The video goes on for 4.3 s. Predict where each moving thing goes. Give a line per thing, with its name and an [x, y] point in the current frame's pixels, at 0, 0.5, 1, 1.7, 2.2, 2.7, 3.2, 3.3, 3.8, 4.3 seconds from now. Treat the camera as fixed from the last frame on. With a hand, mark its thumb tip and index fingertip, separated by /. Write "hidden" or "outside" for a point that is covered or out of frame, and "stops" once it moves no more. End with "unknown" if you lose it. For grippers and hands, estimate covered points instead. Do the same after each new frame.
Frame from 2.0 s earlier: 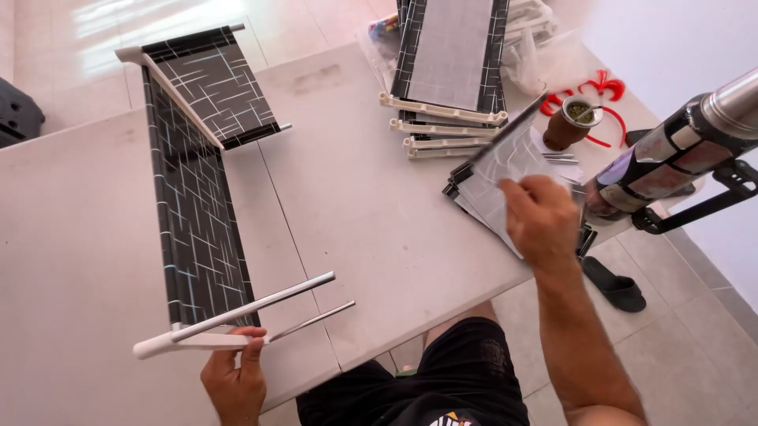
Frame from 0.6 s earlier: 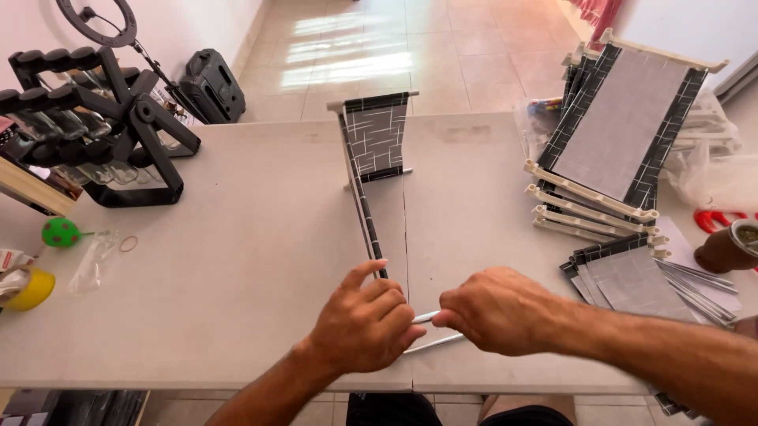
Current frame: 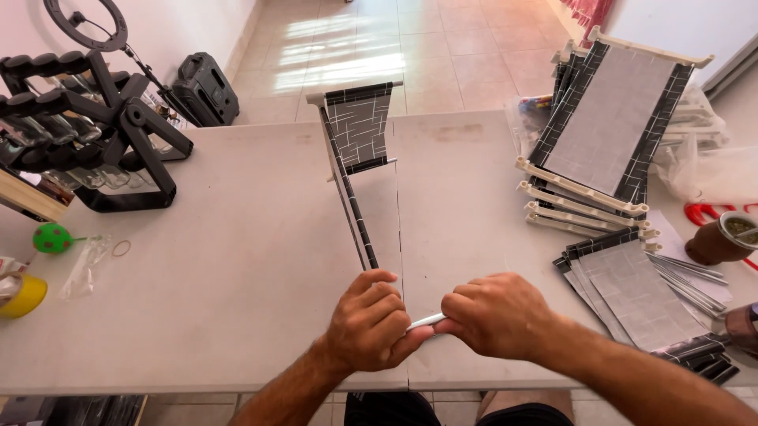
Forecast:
black and grey fabric shelf with white end brackets: [355, 219] [343, 195] [337, 216] [335, 180] [370, 196] [275, 240] [340, 257] [350, 259] [380, 207] [386, 170]
small black and grey fabric sleeve: [360, 128] [351, 57] [340, 129] [343, 55] [420, 31] [286, 160] [374, 149] [384, 153] [406, 146] hidden
short silver metal rod: [434, 321] [442, 340] [447, 318] [463, 340] [472, 389] [611, 274] [665, 262] [661, 265] hidden hidden
short silver metal rod: [424, 316] [422, 296] [446, 346] [447, 325] [438, 345] [428, 369] [451, 380] [457, 384] [423, 362] [465, 309]
short silver metal rod: [392, 160] hidden hidden hidden hidden [342, 194] [421, 189] [431, 192] [440, 189] hidden
short silver metal rod: [397, 84] [408, 9] hidden hidden [494, 3] [303, 89] [398, 96] [411, 100] [437, 95] hidden
left hand: [432, 328]/[397, 331] [442, 356]/[398, 351] [430, 326]/[393, 335] [448, 350]/[403, 349] [484, 420]/[432, 390] [301, 288]/[281, 317] [340, 347]/[323, 353] [344, 347]/[328, 349] [402, 241]/[376, 261] [450, 350]/[429, 306]
right hand: [434, 327]/[465, 316] [443, 348]/[483, 336] [447, 329]/[476, 309] [467, 356]/[505, 331] [481, 393]/[513, 421] [603, 274]/[619, 284] [682, 267]/[665, 262] [674, 266]/[669, 268] [428, 369]/[444, 356] [471, 316]/[497, 317]

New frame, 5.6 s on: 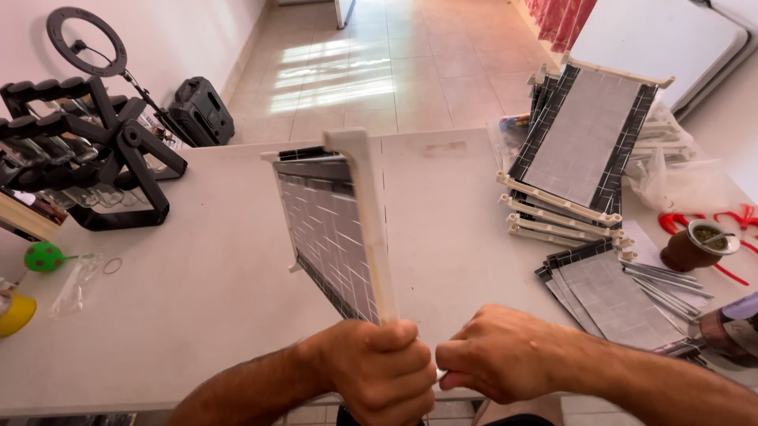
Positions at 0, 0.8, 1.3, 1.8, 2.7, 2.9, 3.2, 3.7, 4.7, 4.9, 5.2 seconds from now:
black and grey fabric shelf with white end brackets: [328, 243] [334, 239] [296, 186] [298, 161] [300, 144] [336, 170] [380, 205] [392, 214] [367, 233] [387, 236] [392, 234]
small black and grey fabric sleeve: [306, 154] [319, 148] [404, 229] [390, 236] [385, 238] [392, 272] [390, 305] [410, 316] [573, 318] [671, 316] [695, 278]
short silver metal rod: [441, 375] [444, 378] [473, 310] [631, 268] hidden hidden hidden hidden hidden hidden hidden
short silver metal rod: hidden hidden [409, 264] [418, 264] [423, 265] [423, 285] [424, 291] [460, 300] [394, 295] [407, 311] [417, 317]
short silver metal rod: hidden hidden [369, 173] [392, 186] [408, 195] [444, 247] hidden hidden [436, 345] [456, 347] [458, 351]
left hand: [433, 403]/[405, 388] [429, 407]/[410, 391] [393, 372]/[357, 358] unknown
right hand: [439, 385]/[471, 368] [443, 387]/[474, 373] [486, 309]/[480, 305] [634, 273]/[645, 257] [438, 300]/[433, 273] [434, 298]/[435, 267] [424, 309]/[420, 309] [438, 316]/[435, 325] [595, 319]/[598, 313] [711, 318]/[723, 306] [671, 302]/[670, 295]

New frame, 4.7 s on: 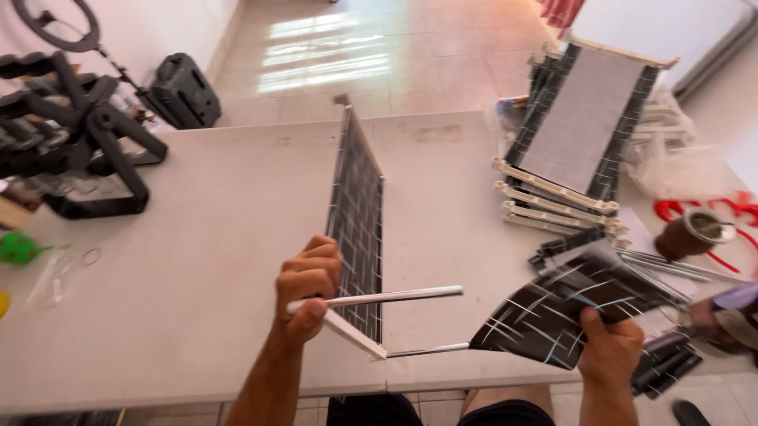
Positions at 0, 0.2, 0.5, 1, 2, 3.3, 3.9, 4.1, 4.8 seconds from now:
black and grey fabric shelf with white end brackets: [355, 231] [377, 232] [383, 230] [391, 226] [364, 189] [299, 173] [342, 171] [266, 176] [312, 206]
small black and grey fabric sleeve: [568, 310] [667, 311] [692, 272] [613, 280] [624, 281] stops
short silver metal rod: [385, 297] [398, 312] [410, 318] [434, 332] hidden [482, 330] [487, 352] [489, 359] [473, 337]
short silver metal rod: [429, 350] [449, 350] [452, 352] [448, 360] hidden hidden hidden hidden hidden
left hand: [323, 305]/[324, 305] [336, 318]/[335, 316] [350, 323]/[341, 319] [380, 335]/[364, 327] outside/[437, 393] [493, 387]/[429, 356] outside/[443, 408] [499, 422]/[426, 380] [478, 367]/[426, 355]
right hand: [590, 309]/[593, 303] [709, 310]/[721, 298] [668, 293]/[668, 286] [547, 284]/[570, 268] [471, 398]/[506, 397] [491, 352]/[507, 326] [505, 418]/[505, 419] [491, 376]/[502, 351] [491, 345]/[487, 340]

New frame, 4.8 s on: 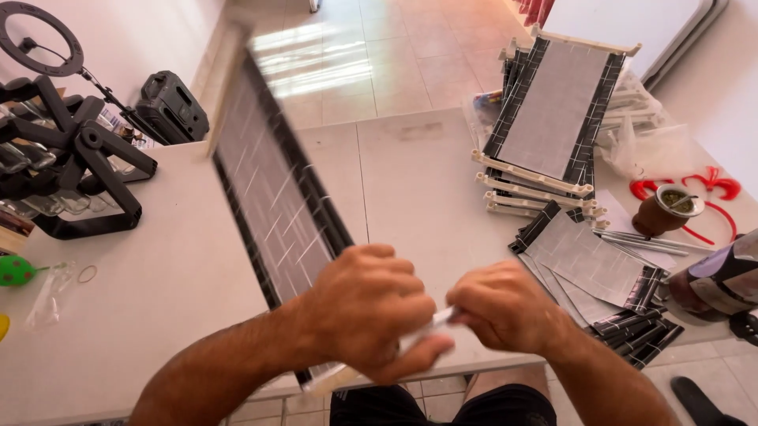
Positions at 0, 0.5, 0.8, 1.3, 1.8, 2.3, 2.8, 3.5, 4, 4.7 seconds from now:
black and grey fabric shelf with white end brackets: [280, 201] [272, 259] [313, 242] [314, 250] [291, 197] [301, 256] [274, 234] [285, 226] [283, 240] [290, 235]
short silver metal rod: [444, 316] [554, 243] [612, 239] hidden hidden hidden hidden hidden hidden hidden
short silver metal rod: hidden [409, 359] [445, 363] [405, 362] [425, 297] [446, 308] [450, 328] [469, 310] [460, 268] [466, 287]
left hand: [444, 340]/[397, 333] [295, 329]/[272, 324] [330, 300]/[301, 315] [302, 127]/[303, 149] [403, 339]/[373, 308] [450, 344]/[406, 315] [458, 347]/[433, 333] [479, 336]/[469, 315] [474, 289]/[424, 283] [475, 324]/[421, 304]
right hand: [458, 320]/[460, 319] [562, 245]/[561, 248] [588, 240]/[592, 223] [415, 366]/[440, 349] [439, 308]/[470, 304] [456, 316]/[474, 310] [457, 329]/[467, 335] [479, 320]/[459, 320] [459, 288]/[455, 258] [462, 271]/[451, 272]

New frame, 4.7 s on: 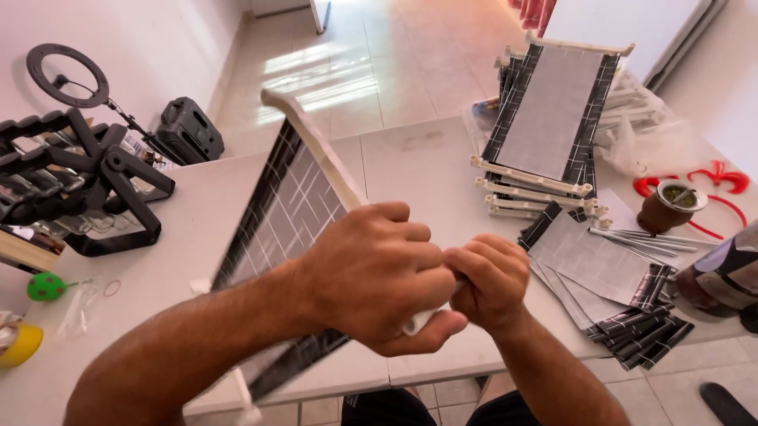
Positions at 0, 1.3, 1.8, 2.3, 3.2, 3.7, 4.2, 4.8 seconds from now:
black and grey fabric shelf with white end brackets: [288, 237] [258, 299] [295, 251] [316, 225] [378, 264] [377, 282] [374, 256] [377, 257]
short silver metal rod: [457, 284] [473, 243] [597, 235] hidden hidden hidden hidden hidden
left hand: [459, 316]/[409, 298] [288, 152]/[238, 190] unknown
right hand: [453, 269]/[443, 270] [469, 251]/[476, 243] [600, 239]/[603, 231] [452, 396]/[422, 320] [481, 290]/[479, 287] [480, 292]/[482, 276] [476, 283]/[482, 266] [483, 284]/[489, 267]

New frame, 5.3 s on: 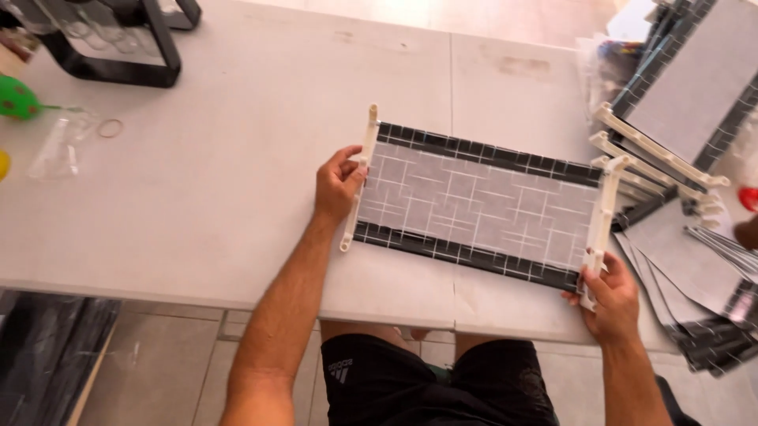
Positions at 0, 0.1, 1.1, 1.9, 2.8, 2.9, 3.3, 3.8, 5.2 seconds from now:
black and grey fabric shelf with white end brackets: [477, 206] [478, 206] [460, 220] [479, 167] [487, 241] [481, 239] [532, 224] [540, 210] [481, 326]
left hand: [364, 169]/[363, 149] [362, 168]/[362, 149] [352, 174]/[345, 148] [479, 294]/[471, 278] [368, 245]/[383, 228] [368, 239]/[381, 223] [385, 188]/[399, 174] [425, 140]/[392, 48] [541, 281]/[532, 280]
right hand: [585, 270]/[591, 254] [581, 270]/[587, 253] [568, 280]/[565, 265] [489, 325]/[491, 306] [708, 311]/[678, 277] [697, 305]/[677, 277] [637, 277]/[633, 262] [614, 257]/[594, 260] [698, 350]/[689, 294]

